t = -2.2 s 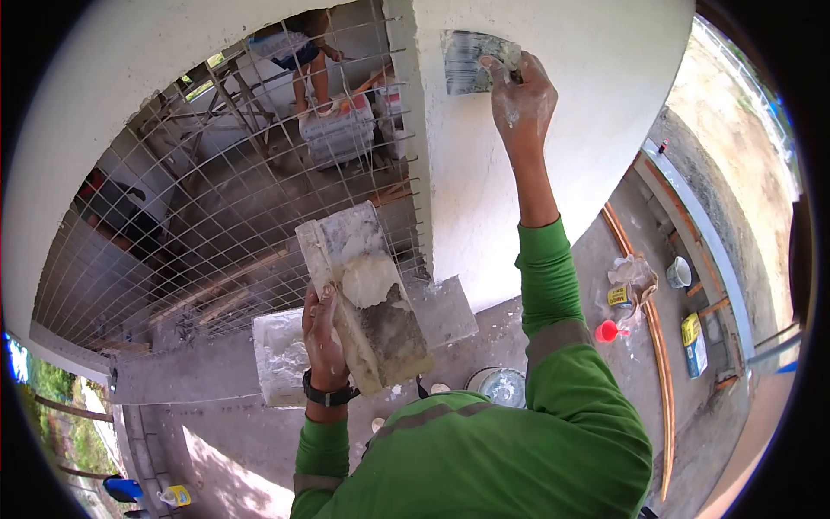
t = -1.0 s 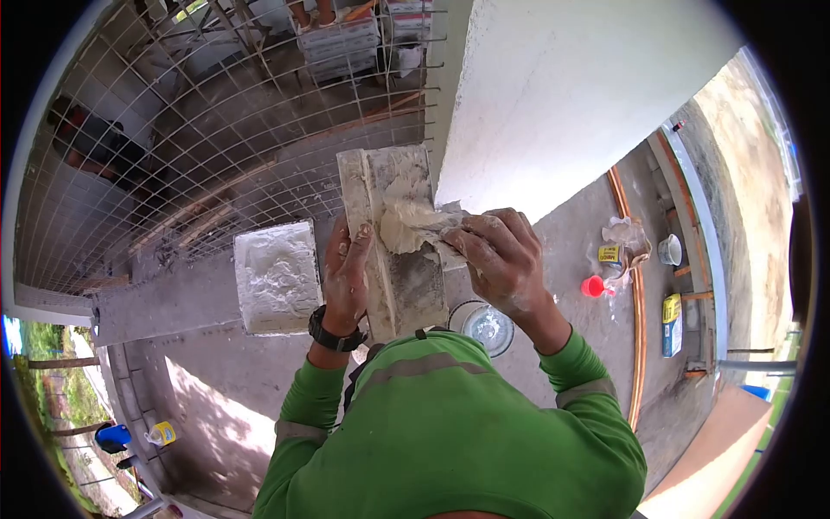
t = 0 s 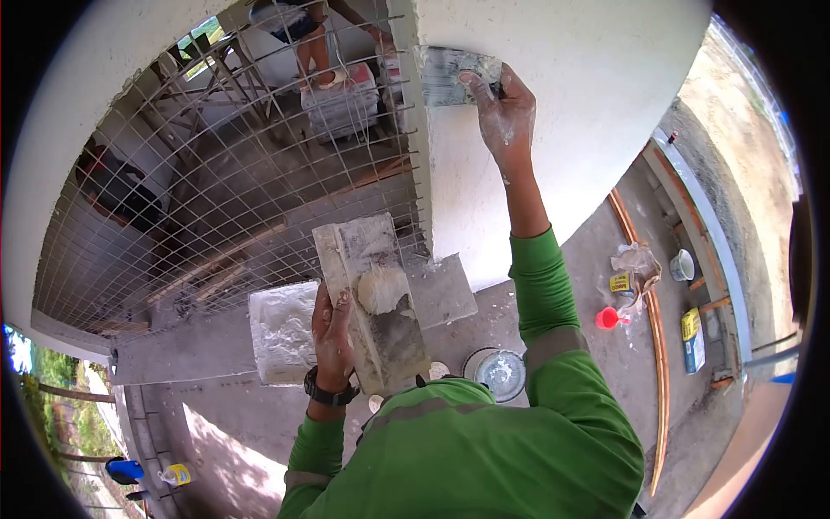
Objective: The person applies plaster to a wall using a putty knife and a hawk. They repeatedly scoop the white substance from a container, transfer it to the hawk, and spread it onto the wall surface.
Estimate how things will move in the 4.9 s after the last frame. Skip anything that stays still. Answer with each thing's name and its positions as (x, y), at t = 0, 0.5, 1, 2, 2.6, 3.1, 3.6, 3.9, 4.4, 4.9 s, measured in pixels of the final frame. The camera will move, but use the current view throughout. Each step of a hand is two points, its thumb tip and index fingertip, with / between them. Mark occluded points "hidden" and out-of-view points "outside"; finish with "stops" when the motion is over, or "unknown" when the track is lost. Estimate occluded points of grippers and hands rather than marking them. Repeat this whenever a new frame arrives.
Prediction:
metal putty knife: (456, 77) (467, 67) (415, 259) (487, 132) (460, 103) (463, 132) (417, 256) (405, 257) (455, 148) (476, 146)
rectangular plastering hawk: (371, 304) (365, 305) (371, 277) (369, 274) (371, 279) (371, 280) (375, 278) (377, 276) (380, 282) (376, 287)
left hand: (344, 297)/(346, 272) (332, 301)/(332, 281) (347, 271)/(350, 250) (342, 268)/(340, 249) (342, 276)/(340, 255) (341, 276)/(341, 259) (349, 270)/(350, 247) (356, 272)/(353, 249) (356, 275)/(357, 256) (350, 280)/(349, 260)
right hand: (470, 77)/(475, 73) (474, 74)/(479, 69) (442, 265)/(433, 255) (493, 136)/(497, 135) (472, 107)/(479, 99) (478, 134)/(484, 134) (441, 265)/(434, 255) (420, 277)/(410, 264) (472, 152)/(475, 151) (481, 153)/(485, 153)

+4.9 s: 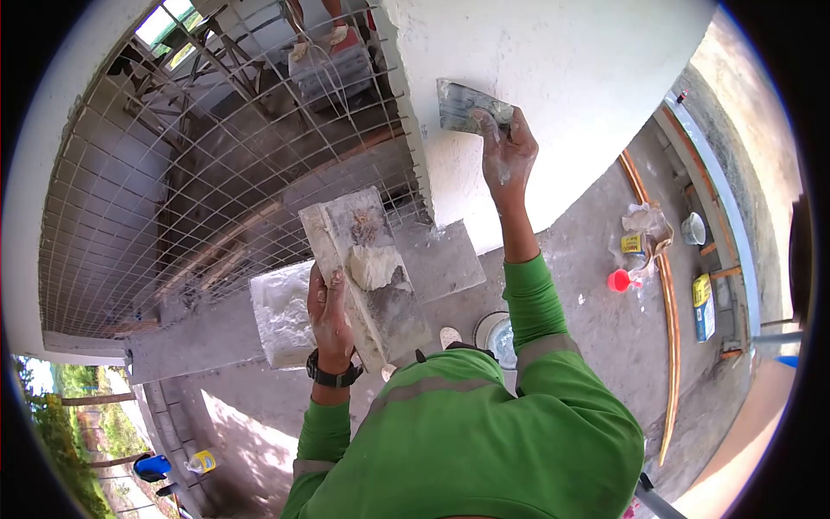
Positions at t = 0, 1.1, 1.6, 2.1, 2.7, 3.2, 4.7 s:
metal putty knife: (471, 109) (388, 243) (446, 148) (467, 137) (480, 165) (466, 172) (416, 241)
left hand: (335, 275)/(335, 250) (352, 266)/(353, 243) (347, 271)/(349, 249) (345, 276)/(347, 256) (343, 277)/(346, 258) (343, 278)/(344, 260) (353, 273)/(354, 255)
right hand: (478, 117)/(482, 116) (420, 248)/(411, 242) (463, 153)/(464, 150) (474, 143)/(481, 137) (482, 172)/(486, 166) (471, 177)/(475, 170) (427, 248)/(431, 236)

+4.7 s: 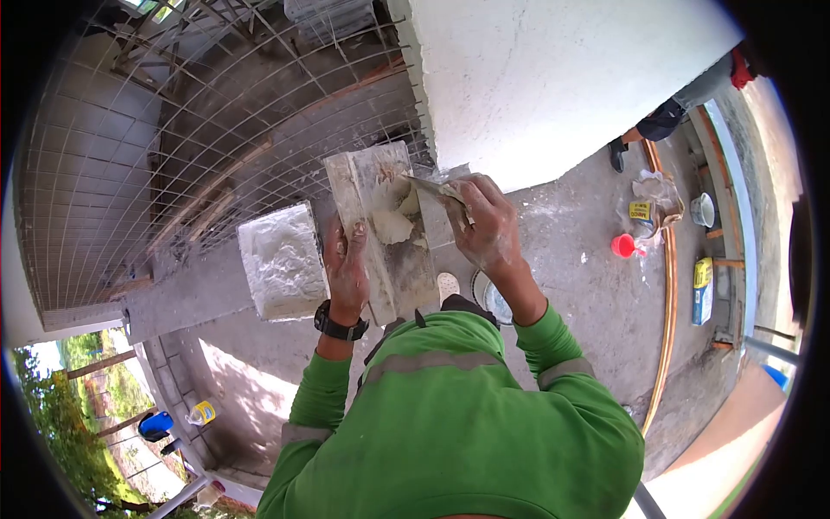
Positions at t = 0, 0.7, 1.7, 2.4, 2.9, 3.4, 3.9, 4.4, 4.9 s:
metal putty knife: (434, 191) (480, 147) (414, 207) (486, 144) (479, 156) (474, 171) (476, 182) (400, 241) (399, 216)
rectangular plastering hawk: (383, 234) (378, 241) (375, 239) (376, 245) (376, 243) (372, 247) (366, 249) (359, 251) (359, 252)
left hand: (357, 226)/(357, 204) (348, 234)/(344, 217) (356, 232)/(355, 212) (352, 238)/(349, 221) (350, 238)/(349, 222) (344, 245)/(341, 229) stops
right hand: (448, 199)/(454, 186) (486, 149)/(492, 143) (422, 212)/(430, 198) (487, 149)/(492, 145) (481, 159)/(486, 154) (478, 171)/(483, 169) (480, 188)/(485, 185) (407, 243)/(418, 230) (420, 227)/(416, 218)

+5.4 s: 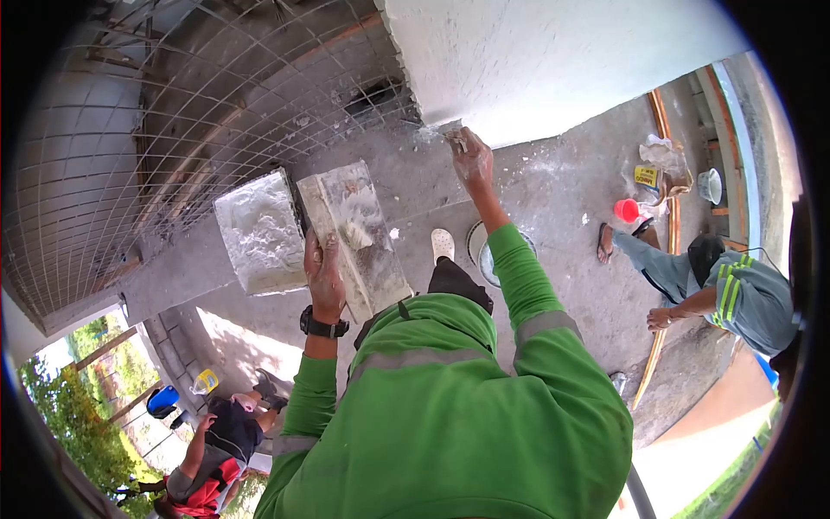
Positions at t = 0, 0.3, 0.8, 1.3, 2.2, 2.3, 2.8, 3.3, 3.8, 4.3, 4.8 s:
metal putty knife: (449, 130) (453, 125) (450, 132) (478, 88) hidden hidden hidden (146, 459) (157, 450) hidden hidden
rectangular plastering hawk: (354, 240) (352, 240) (353, 242) (350, 249) (312, 292) (311, 295) (306, 307) (221, 327) (189, 404) (190, 411) (227, 358)
left hand: (330, 239)/(326, 221) (328, 242)/(318, 223) (329, 240)/(325, 220) (323, 246)/(324, 224) (279, 295)/(277, 269) unknown
right hand: (453, 141)/(456, 134) (458, 128)/(461, 121) (456, 135)/(458, 131) (493, 99)/(501, 89) unknown

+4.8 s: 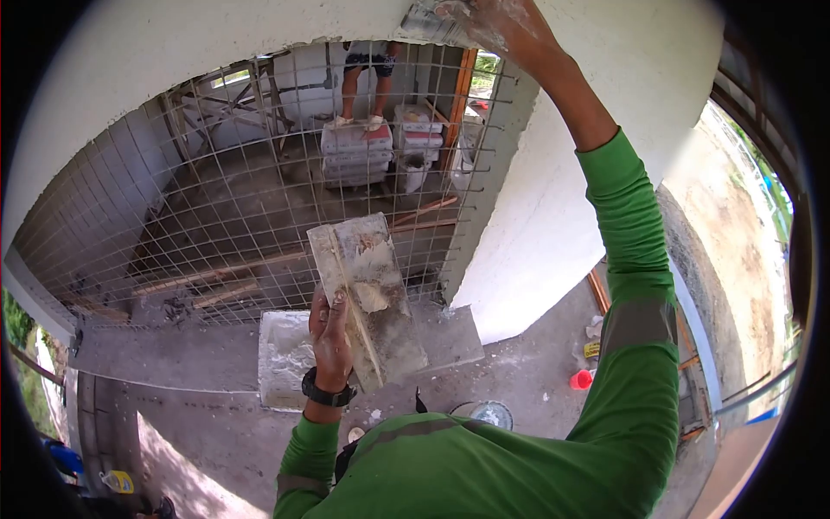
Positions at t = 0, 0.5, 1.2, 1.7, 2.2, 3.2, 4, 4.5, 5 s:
metal putty knife: (431, 18) (522, 22) (483, 116) (389, 285) (400, 41) outside outside outside (449, 101)
rectangular plastering hawk: (367, 301) (369, 304) (372, 302) (359, 304) (351, 318) (351, 307) stops
left hand: (337, 299)/(335, 276) (337, 301)/(335, 281) (339, 299)/(339, 279) (331, 303)/(327, 268) (318, 320)/(315, 275) (316, 304)/(319, 276) (319, 302)/(318, 276) (320, 304)/(319, 283) unknown
right hand: (451, 3)/outside outside (513, 118)/(517, 93) (424, 280)/(410, 269) (428, 40)/outside outside outside outside outside

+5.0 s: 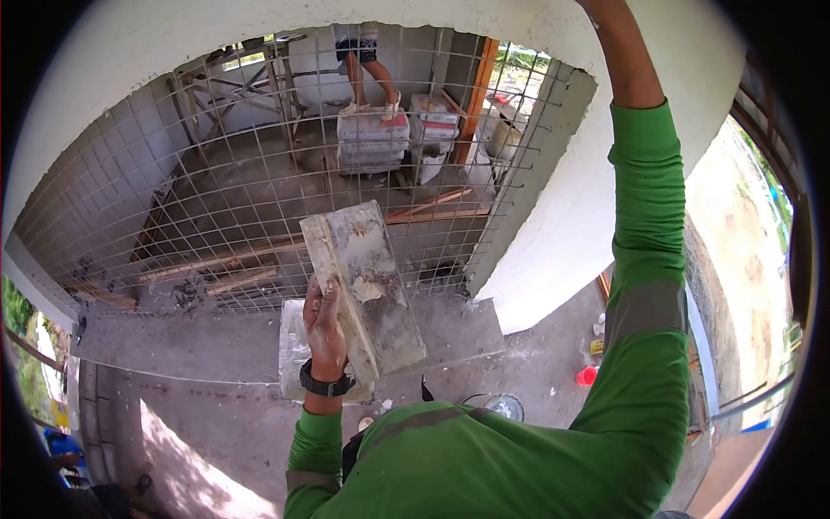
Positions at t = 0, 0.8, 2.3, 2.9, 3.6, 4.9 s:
metal putty knife: (450, 108) (385, 282) (423, 15) outside (477, 12) outside
rectangular plastering hawk: (361, 290) (356, 294) (335, 299) (343, 301) (351, 300) (364, 299)
right hand: outside (404, 279)/(396, 263) (456, 4)/outside outside outside outside

